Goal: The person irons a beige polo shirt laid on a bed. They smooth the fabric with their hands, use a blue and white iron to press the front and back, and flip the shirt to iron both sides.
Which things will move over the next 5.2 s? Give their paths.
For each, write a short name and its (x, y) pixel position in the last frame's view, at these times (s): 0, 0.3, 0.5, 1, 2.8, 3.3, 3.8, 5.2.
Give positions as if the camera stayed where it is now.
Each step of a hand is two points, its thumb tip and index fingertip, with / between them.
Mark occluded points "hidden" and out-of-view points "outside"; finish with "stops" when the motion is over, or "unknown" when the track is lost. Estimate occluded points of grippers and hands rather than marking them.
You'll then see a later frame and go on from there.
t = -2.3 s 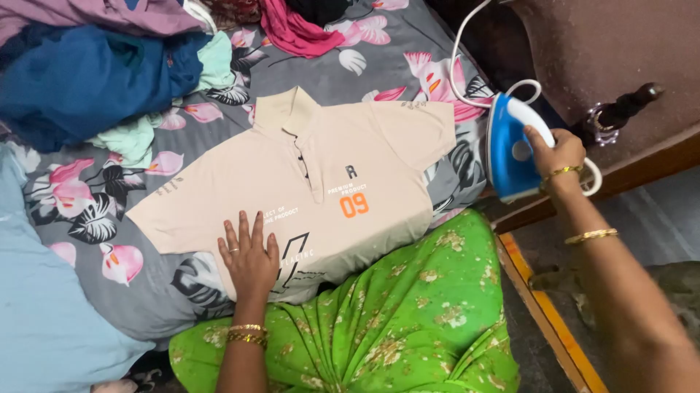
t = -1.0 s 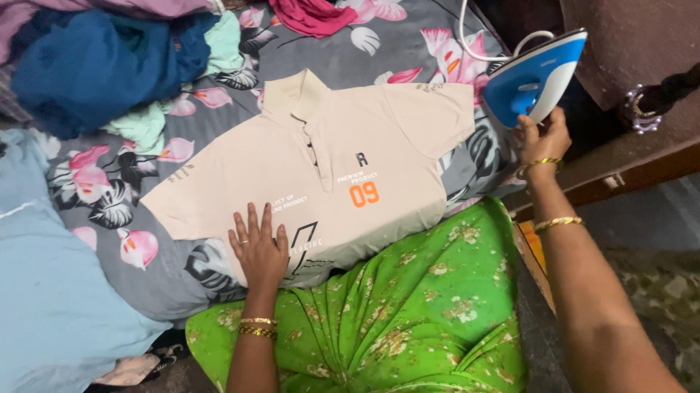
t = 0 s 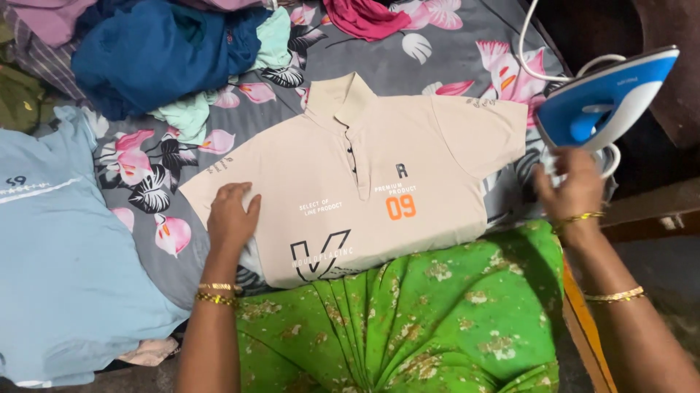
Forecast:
beige polo shirt: (366, 227) (366, 227) (363, 227) (359, 219) (340, 142) (345, 123) stops
left hand: (258, 198)/(249, 186) (255, 176)/(241, 160) (260, 161)/(242, 138) (263, 151)/(257, 148) (265, 89)/(248, 67) (333, 158)/(311, 140) (302, 182)/(268, 170) (286, 211)/(274, 198)
right hand: (538, 165)/(559, 156) (470, 150)/(476, 138) (432, 124)/(441, 98) (415, 119)/(422, 111) unknown

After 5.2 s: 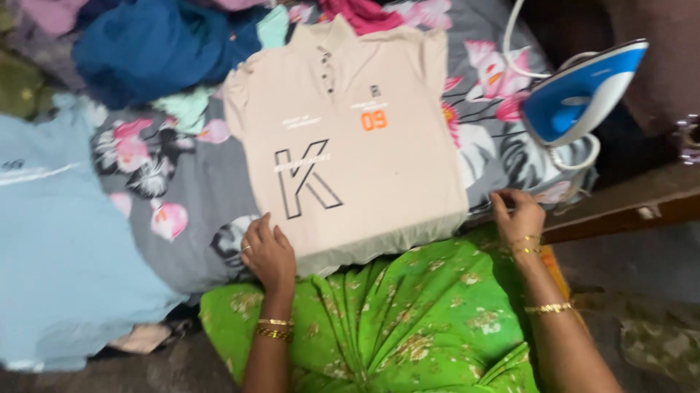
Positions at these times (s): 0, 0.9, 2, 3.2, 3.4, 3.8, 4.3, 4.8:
beige polo shirt: (341, 140) (331, 150) (332, 148) (332, 143) stops
left hand: (278, 229)/(265, 216) (281, 249)/(274, 251) (279, 253)/(276, 257) (264, 260)/(263, 273) (264, 263)/(263, 276) (273, 281)/(263, 288) (294, 216)/(274, 202) (285, 217)/(251, 197)
right hand: (495, 196)/(501, 195) (455, 199)/(467, 203) (455, 202)/(465, 206) (459, 211)/(470, 202) (457, 216)/(468, 207) (457, 224)/(465, 212) (366, 198)/(374, 167) (442, 173)/(469, 150)

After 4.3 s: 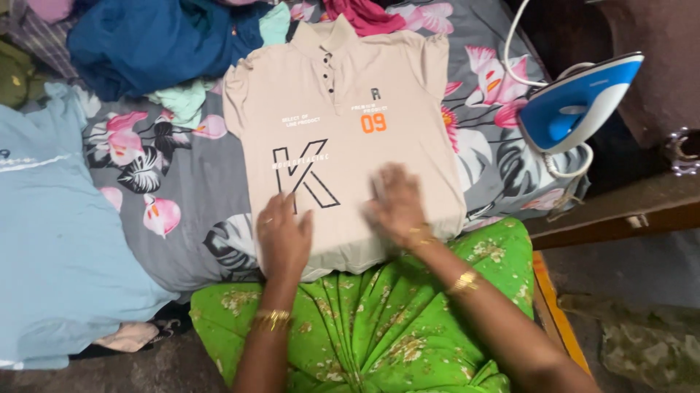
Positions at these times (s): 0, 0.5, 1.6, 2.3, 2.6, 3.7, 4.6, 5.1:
blue and white iron: (575, 107) (575, 107) (571, 113) (433, 163) (434, 125) (457, 190) (445, 194) (434, 203)
left hand: (304, 215)/(284, 199) (294, 215)/(261, 193) (293, 217)/(260, 196) (293, 217)/(261, 195) (292, 219)/(261, 197) (284, 237)/(263, 221) (272, 239)/(263, 246) (266, 241)/(259, 248)
right hand: (377, 202)/(387, 171) (455, 182)/(484, 160) (559, 129)/(571, 135) (429, 145)/(451, 146) (429, 99)/(449, 100) (451, 176)/(471, 164) (437, 190)/(451, 168) (432, 206)/(439, 180)

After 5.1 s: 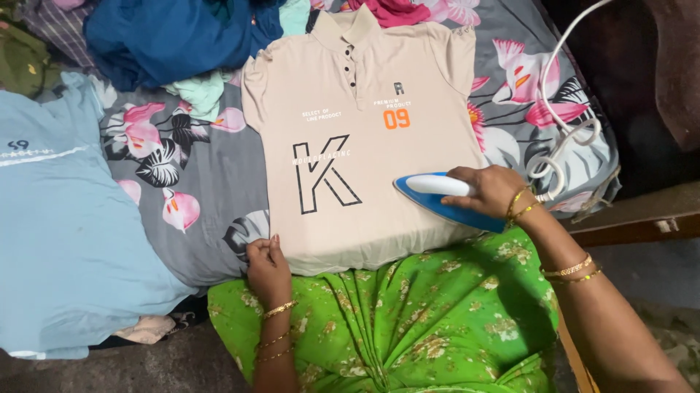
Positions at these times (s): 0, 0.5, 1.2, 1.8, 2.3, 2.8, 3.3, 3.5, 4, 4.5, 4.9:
blue and white iron: (451, 199) (437, 172) (427, 176) (419, 216) (391, 177) (397, 221) (364, 178) (358, 202) (373, 193) (353, 150) (340, 193)
left hand: (275, 237)/(268, 244) (279, 238)/(268, 246) (278, 239)/(269, 247) (280, 240)/(271, 249) (279, 242)/(270, 251) (278, 241)/(270, 250) (277, 242)/(269, 251) (277, 242)/(268, 251) (280, 244)/(267, 246) (279, 250)/(269, 246) (277, 252)/(269, 247)
right hand: (445, 201)/(452, 175) (424, 163)/(440, 146) (414, 165)/(433, 150) (414, 228)/(408, 197) (375, 175)/(386, 152) (390, 231)/(392, 201) (346, 177)/(360, 156) (345, 212)/(347, 184) (366, 185)/(384, 168) (335, 142)/(352, 124) (326, 198)/(330, 172)

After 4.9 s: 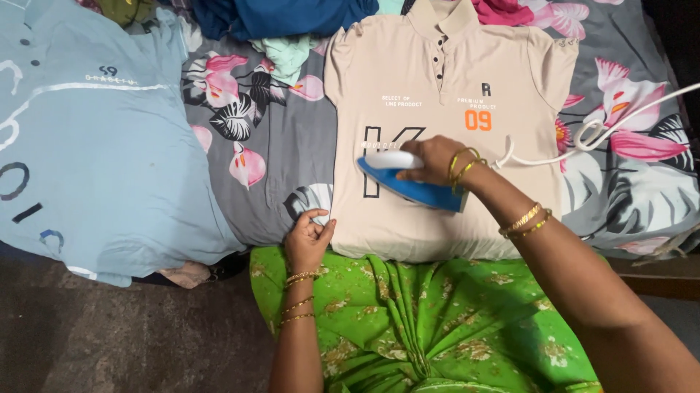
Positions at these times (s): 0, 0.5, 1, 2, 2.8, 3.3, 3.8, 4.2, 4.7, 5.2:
blue and white iron: (411, 178) (403, 190) (374, 134) (381, 184) (382, 216) (414, 233) (392, 219) (378, 191) (416, 225) (469, 229)
left hand: (333, 223)/(325, 216) (337, 233)/(324, 235) (333, 237)/(321, 239) (332, 238)/(318, 241) (339, 248)/(321, 241) (337, 247)/(317, 242) (337, 247)/(317, 242) (336, 248)/(317, 244) (332, 239)/(316, 240) (401, 203)/(386, 178)
right hand: (398, 180)/(404, 155) (389, 186)/(402, 166) (361, 120)/(378, 105) (368, 184)/(373, 156) (368, 231)/(368, 201) (402, 253)/(402, 226) (371, 228)/(380, 204) (362, 185)/(377, 164) (408, 249)/(403, 220) (462, 233)/(480, 216)

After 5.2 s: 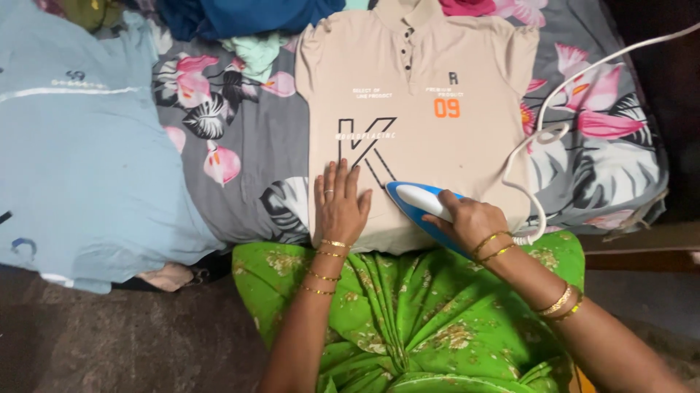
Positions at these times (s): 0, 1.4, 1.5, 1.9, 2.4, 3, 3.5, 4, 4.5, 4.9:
blue and white iron: (434, 214) (504, 196) (495, 195) (458, 187) (443, 195) (393, 204) (365, 210) (445, 208) (522, 192) (573, 185)
left hand: (368, 193)/(353, 169) (383, 225)/(364, 181) (382, 225)/(363, 181) (376, 228)/(359, 183) (372, 232)/(348, 183) (341, 232)/(309, 186) (334, 235)/(302, 186) stops
right hand: (428, 218)/(445, 201) (503, 210)/(499, 183) (492, 210)/(489, 184) (452, 190)/(460, 166) (443, 204)/(438, 180) (383, 220)/(379, 194) (364, 215)/(346, 206) (455, 206)/(439, 199) (533, 194)/(540, 177) (581, 181)/(599, 167)

